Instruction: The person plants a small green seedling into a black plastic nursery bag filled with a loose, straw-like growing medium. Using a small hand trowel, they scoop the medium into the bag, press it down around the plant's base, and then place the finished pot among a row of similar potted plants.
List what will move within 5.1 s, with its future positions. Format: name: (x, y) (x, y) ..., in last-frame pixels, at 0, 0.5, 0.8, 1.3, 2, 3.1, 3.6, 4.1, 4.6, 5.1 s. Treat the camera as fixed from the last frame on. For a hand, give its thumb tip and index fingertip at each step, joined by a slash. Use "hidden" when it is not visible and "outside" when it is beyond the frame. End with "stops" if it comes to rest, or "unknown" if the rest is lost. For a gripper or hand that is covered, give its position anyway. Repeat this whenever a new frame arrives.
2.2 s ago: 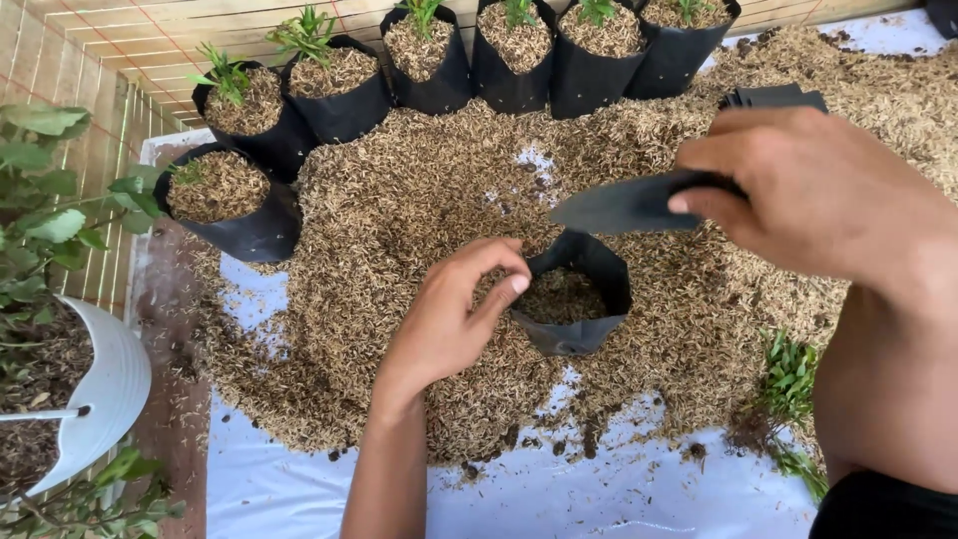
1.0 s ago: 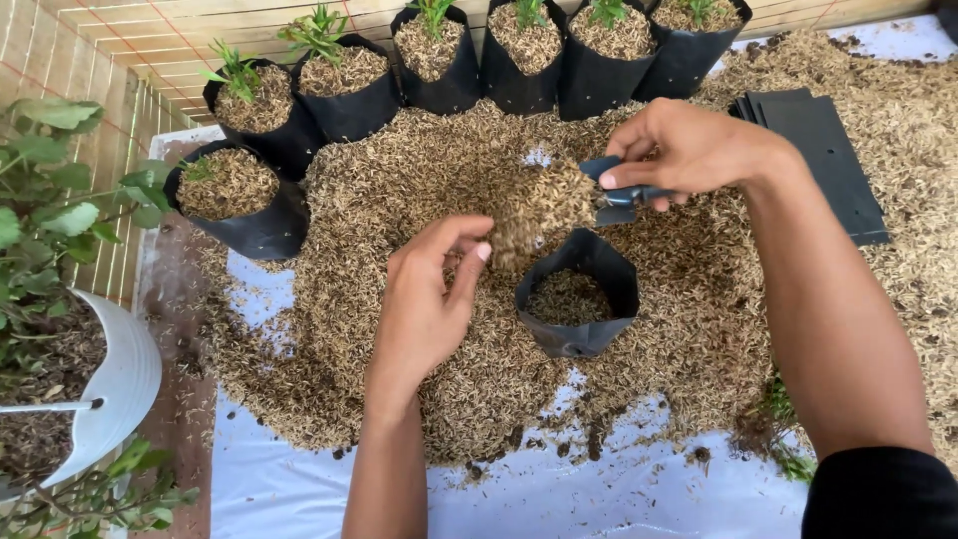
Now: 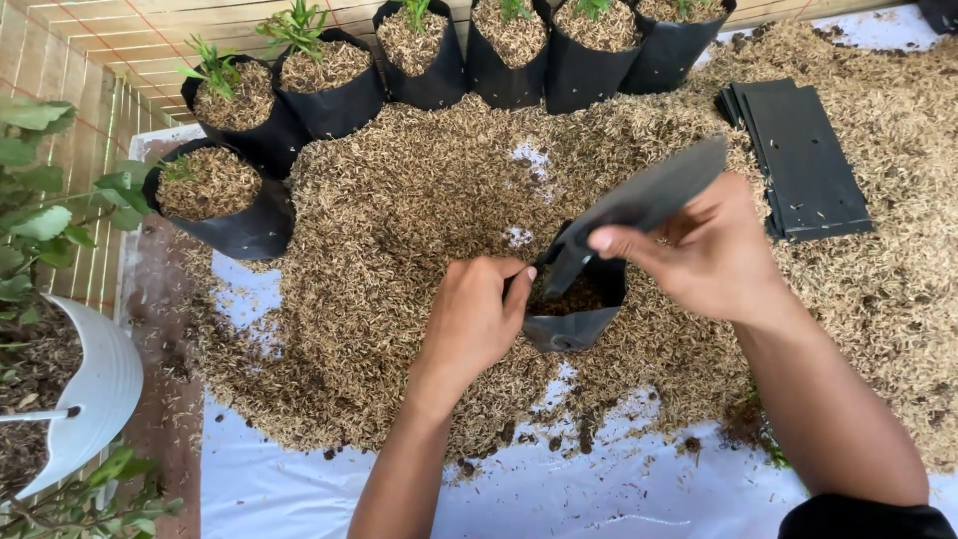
small dark hand trowel: (636, 205) (620, 248) (588, 248) (617, 258) (591, 254) (614, 271) (612, 268) (596, 271) (569, 279) (591, 251)
left hand: (527, 282)/(530, 305) (527, 281)/(532, 264) (529, 256)/(550, 266) (546, 261)/(560, 258) (550, 256)/(570, 251) (537, 342)/(547, 342) (520, 326)/(529, 316) (521, 334)/(545, 324) (504, 332)/(540, 328) (513, 339)/(543, 329)
right hand: (598, 244)/(594, 223) (603, 265)/(591, 245) (579, 260)/(563, 249) (602, 269)/(586, 257) (586, 261)/(583, 247) (606, 288)/(591, 265) (594, 283)/(580, 252) (581, 286)/(565, 267) (560, 292)/(554, 273) (595, 285)/(583, 272)

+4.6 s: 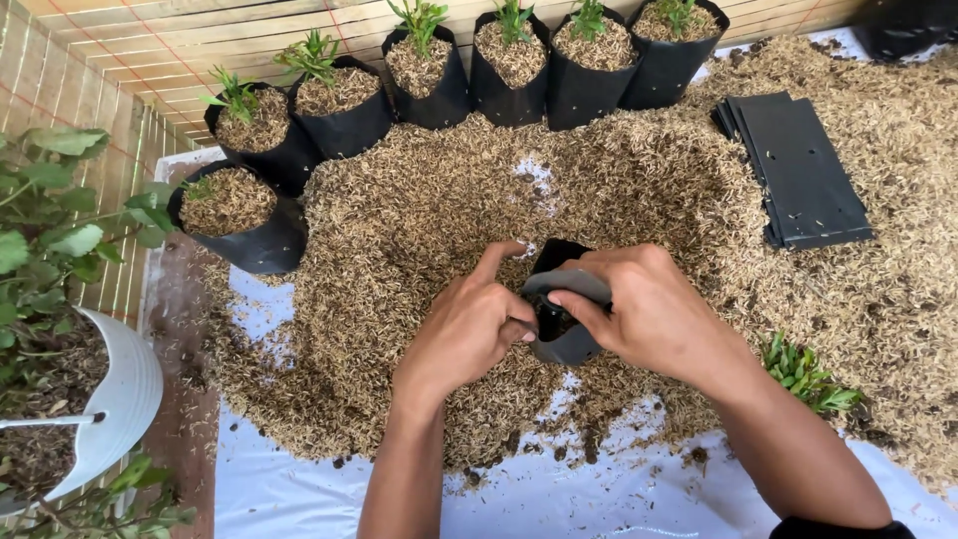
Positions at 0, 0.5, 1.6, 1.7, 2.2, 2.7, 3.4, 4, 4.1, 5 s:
small dark hand trowel: (566, 286) (588, 259) (487, 224) (490, 225) (586, 204) (620, 233) (492, 207) (558, 197) (582, 201) (656, 113)
left hand: (505, 339)/(540, 334) (513, 345)/(542, 335) (432, 251)/(435, 233) (431, 250)/(438, 233) (457, 256)/(462, 241) (464, 261)/(465, 242) (434, 253)/(444, 237) (445, 258)/(454, 243) (447, 258)/(456, 244) (554, 361)/(560, 348)
right hand: (557, 299)/(551, 281) (592, 293)/(580, 280) (511, 234)/(504, 225) (511, 231)/(503, 225) (638, 211)/(616, 187) (682, 226)/(670, 206) (516, 219)/(515, 207) (605, 204)/(591, 190) (634, 206)/(616, 190) (630, 209)/(628, 188)

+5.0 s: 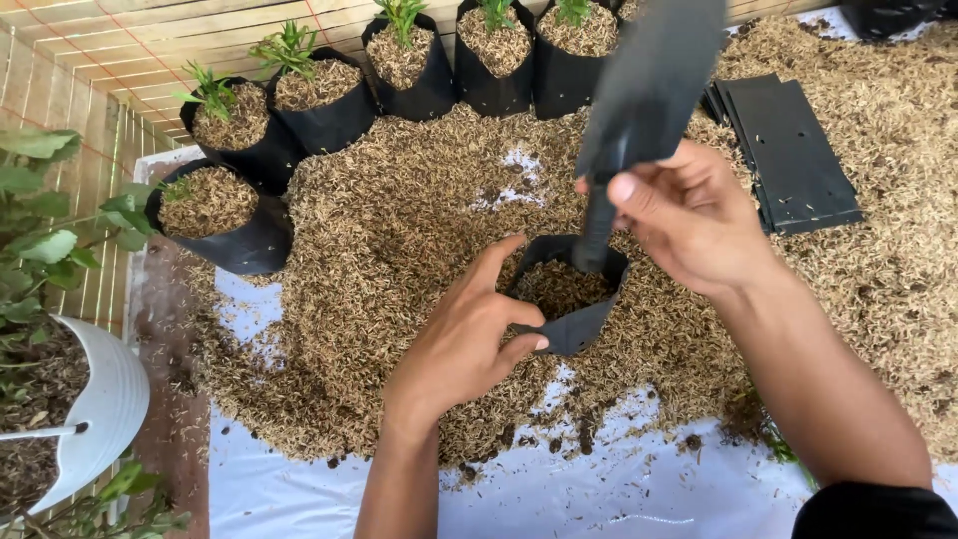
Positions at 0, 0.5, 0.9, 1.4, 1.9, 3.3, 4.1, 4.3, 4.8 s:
small dark hand trowel: (641, 97) (595, 234) (592, 255) (574, 276) (638, 245) (595, 260) (658, 262) (661, 269) (597, 253)
left hand: (543, 354)/(548, 341) (526, 355)/(532, 333) (519, 344)/(524, 338) (496, 326)/(524, 339) (527, 289)/(504, 226) (541, 259)/(547, 273) (588, 316)/(573, 268) (557, 365)/(570, 360) (572, 350)/(573, 332)
right hand: (616, 199)/(613, 177) (582, 261)/(571, 243) (556, 275)/(551, 267) (548, 290)/(536, 273) (608, 255)/(597, 245) (580, 263)/(570, 251) (638, 278)/(620, 244) (635, 285)/(622, 261) (591, 265)/(590, 234)

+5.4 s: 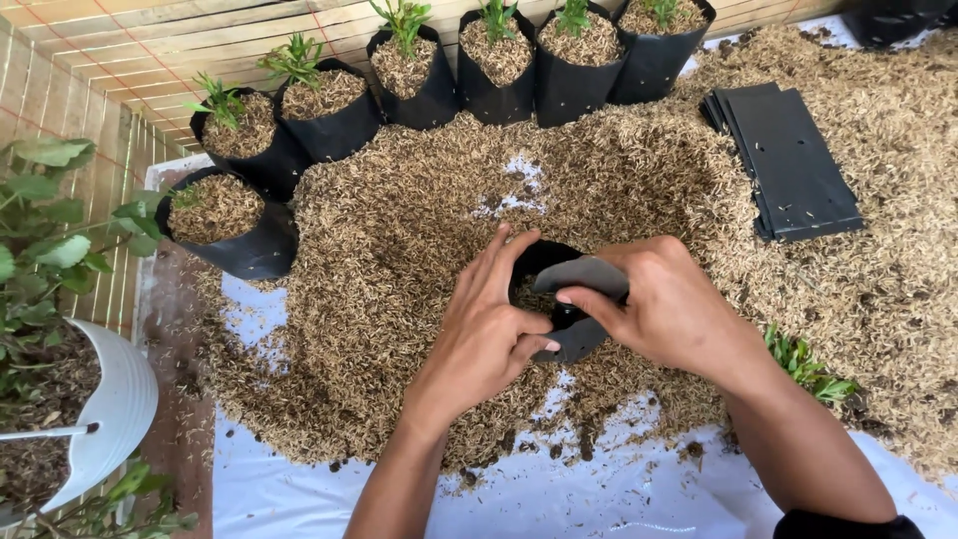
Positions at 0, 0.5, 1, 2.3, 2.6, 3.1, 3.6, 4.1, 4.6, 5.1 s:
small dark hand trowel: (579, 279) (616, 89) (508, 186) (599, 260) (601, 205) (486, 249) (512, 215) (585, 248) (645, 154) (599, 246)
left hand: (536, 342)/(548, 343) (502, 326)/(508, 288) (430, 284)/(427, 255) (520, 342)/(528, 335) (471, 280)/(487, 272) (406, 290)/(423, 301) (420, 276)/(445, 242) (486, 299)/(505, 275) (534, 282)/(524, 260) (518, 285)/(524, 300)
right hand: (560, 289)/(553, 269) (584, 147)/(573, 148) (528, 184)/(523, 168) (637, 253)/(628, 245) (636, 195)/(633, 192) (486, 253)/(468, 242) (522, 217)/(499, 207) (624, 238)/(637, 237) (614, 211)/(606, 202) (574, 258)/(576, 253)

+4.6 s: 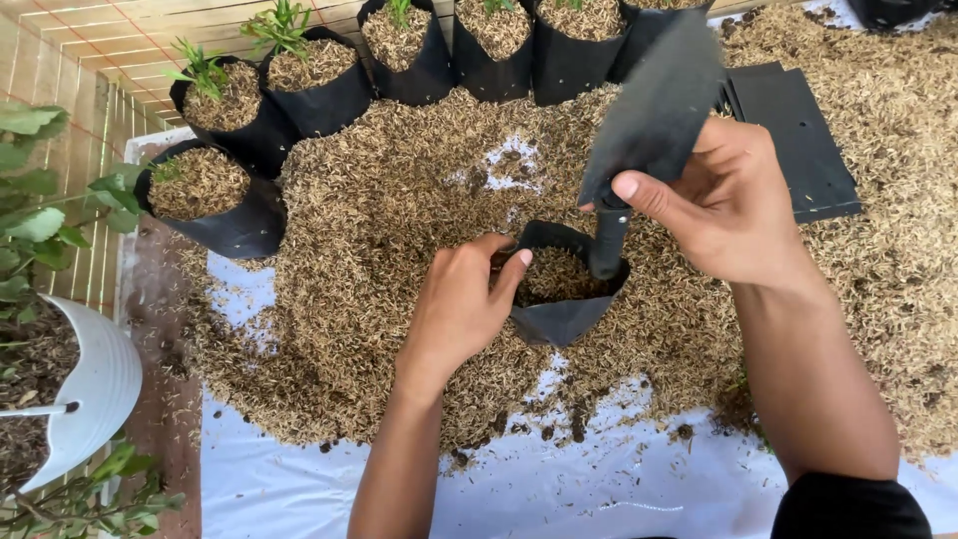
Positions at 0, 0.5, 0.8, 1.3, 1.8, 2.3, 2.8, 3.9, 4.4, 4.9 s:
small dark hand trowel: (647, 127) (595, 225) (616, 205) (562, 249) (577, 226) (619, 232) (583, 232) (638, 230) (635, 237) (596, 268)
left hand: (527, 262)/(516, 240) (510, 265)/(516, 282) (516, 273)/(520, 292) (500, 271)/(513, 282) (522, 255)/(536, 263) (536, 262)/(545, 263) (539, 237)/(555, 250) (582, 284)/(566, 286) (545, 346)/(546, 336) (546, 337)/(553, 333)
right hand: (612, 187)/(605, 177) (568, 237)/(570, 232) (582, 222)/(567, 202) (550, 259)/(532, 249) (563, 238)/(547, 232) (600, 238)/(585, 232) (573, 237)/(566, 226) (619, 242)/(608, 215) (615, 251)/(606, 214) (586, 280)/(587, 247)

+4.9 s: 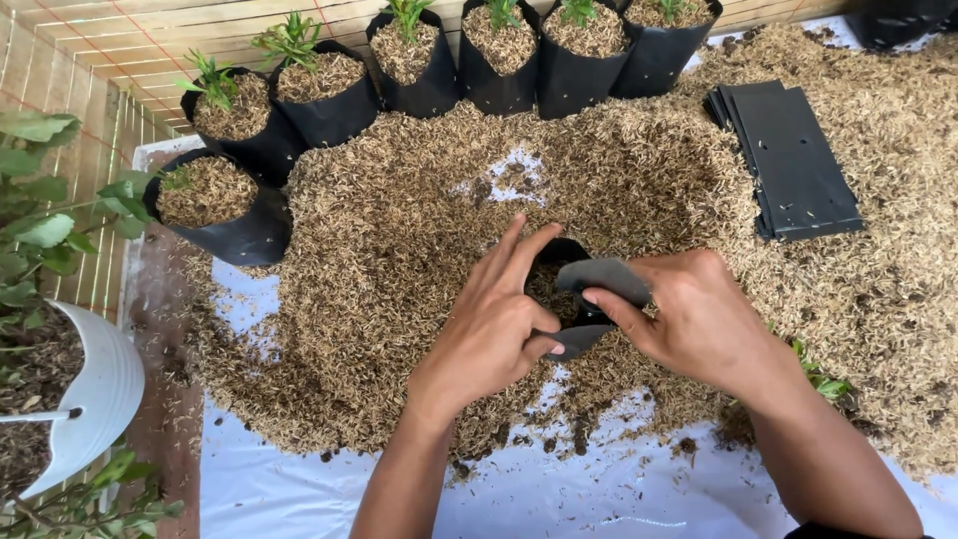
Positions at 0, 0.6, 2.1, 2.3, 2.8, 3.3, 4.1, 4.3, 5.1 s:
small dark hand trowel: (602, 280) (560, 284) (560, 207) (610, 241) (638, 161) (604, 239) (560, 252) (587, 242) (604, 252)
left hand: (551, 347)/(558, 343) (528, 345)/(538, 345) (460, 268)/(461, 267) (511, 315)/(511, 314) (534, 295)/(529, 261) (515, 299)/(525, 320) (526, 262)/(540, 279) (532, 264)/(545, 269) (524, 291)/(530, 292)
right hand: (592, 292)/(593, 258) (544, 317)/(538, 283) (596, 221)/(575, 188) (641, 253)/(623, 217) (645, 198)/(645, 188) (568, 256)/(562, 246) (541, 255)/(529, 249) (568, 249)/(555, 242) (577, 259)/(563, 255)

